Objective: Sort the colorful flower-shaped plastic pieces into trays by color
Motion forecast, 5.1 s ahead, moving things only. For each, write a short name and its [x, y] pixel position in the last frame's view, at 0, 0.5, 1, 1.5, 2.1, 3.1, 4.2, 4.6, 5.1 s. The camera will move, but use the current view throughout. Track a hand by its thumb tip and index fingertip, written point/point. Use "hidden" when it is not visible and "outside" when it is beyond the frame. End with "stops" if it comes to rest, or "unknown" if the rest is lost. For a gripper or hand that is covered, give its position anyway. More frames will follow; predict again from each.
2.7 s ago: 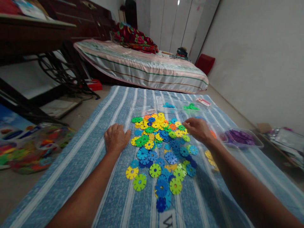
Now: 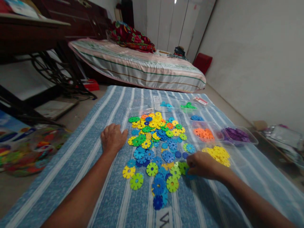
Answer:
light blue flower piece: [190, 174] [178, 113] hidden hidden hidden hidden hidden hidden hidden
right hand: [192, 172]/[191, 170] [177, 117]/[181, 124] [186, 135]/[187, 139] [191, 150]/[190, 149] [185, 152]/[188, 154] [171, 157]/[171, 159] [171, 176]/[170, 173] [164, 180]/[159, 179] [169, 182]/[156, 179]

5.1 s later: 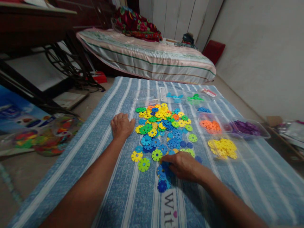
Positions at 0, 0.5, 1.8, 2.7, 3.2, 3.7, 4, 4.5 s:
right hand: [173, 167]/[161, 163] [169, 165]/[163, 163] [180, 98]/[181, 100] [174, 157]/[171, 153] [175, 118]/[176, 121] [174, 140]/[173, 143] [174, 162]/[173, 159] [172, 160]/[173, 157]

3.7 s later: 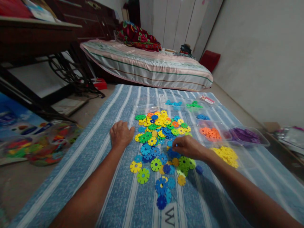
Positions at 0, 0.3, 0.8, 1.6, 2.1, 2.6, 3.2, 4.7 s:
light blue flower piece: [171, 183] [171, 183] [171, 183] [171, 183] [171, 183] [172, 184] [180, 107] hidden
right hand: [175, 149]/[174, 152] [176, 173]/[175, 169] [174, 170]/[174, 167] [178, 116]/[178, 117] [179, 176]/[177, 175] [174, 187]/[173, 183] [183, 115]/[182, 114] [167, 204]/[167, 193]

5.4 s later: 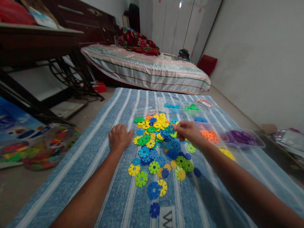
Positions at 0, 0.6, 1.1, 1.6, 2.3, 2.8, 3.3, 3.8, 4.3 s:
lime green flower piece: [154, 167] [154, 167] [154, 167] [154, 167] [159, 152] [162, 151] stops
left hand: [131, 130]/[127, 128] [131, 130]/[127, 128] [131, 130]/[127, 128] [131, 130]/[127, 128] [131, 130]/[126, 127] [131, 131]/[127, 128] [134, 147]/[133, 143] [141, 157]/[141, 151] [142, 160]/[142, 155]
right hand: [172, 130]/[179, 134] [173, 154]/[174, 157] [151, 222]/[151, 197] [167, 167]/[164, 167] [155, 170]/[155, 173] [156, 171]/[156, 174] [151, 189]/[154, 192] [149, 188]/[149, 189] [154, 176]/[154, 176]

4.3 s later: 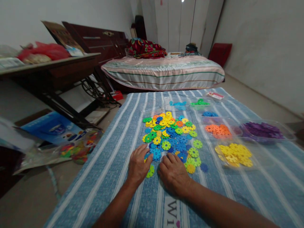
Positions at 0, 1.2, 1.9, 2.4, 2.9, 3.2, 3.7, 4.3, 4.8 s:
light blue flower piece: hidden hidden hidden hidden [159, 158] [159, 158] [166, 154] [171, 149] [174, 107]
left hand: [150, 154]/[151, 150] [154, 158]/[157, 155] [156, 160]/[158, 155] [156, 160]/[158, 156] [157, 161]/[158, 158] [158, 163]/[158, 158] [157, 163]/[158, 156] [153, 158]/[156, 155] [153, 158]/[156, 155]
right hand: [160, 168]/[161, 169] [159, 162]/[160, 162] [161, 163]/[159, 158] [158, 163]/[160, 163] [160, 162]/[160, 163] [162, 162]/[161, 163] [169, 154]/[168, 158] [174, 146]/[177, 153] [174, 111]/[175, 113]

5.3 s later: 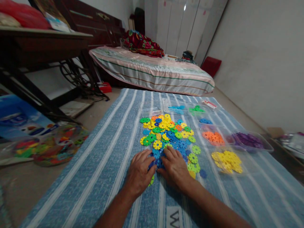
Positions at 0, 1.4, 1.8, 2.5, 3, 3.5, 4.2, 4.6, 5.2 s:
blue flower piece: [160, 163] [192, 150] [200, 135] hidden hidden hidden hidden hidden hidden
left hand: [154, 164]/[156, 159] [154, 164]/[154, 158] [153, 163]/[153, 157] [153, 164]/[153, 158] [151, 177]/[155, 161] [152, 175]/[154, 159] [152, 167]/[153, 159] stops
right hand: [157, 169]/[159, 160] [195, 144]/[195, 156] [203, 129]/[204, 138] [182, 150]/[183, 157] [188, 156]/[184, 158] [182, 164]/[181, 160] [195, 146]/[191, 150] [188, 145]/[187, 146] [180, 157]/[179, 154]

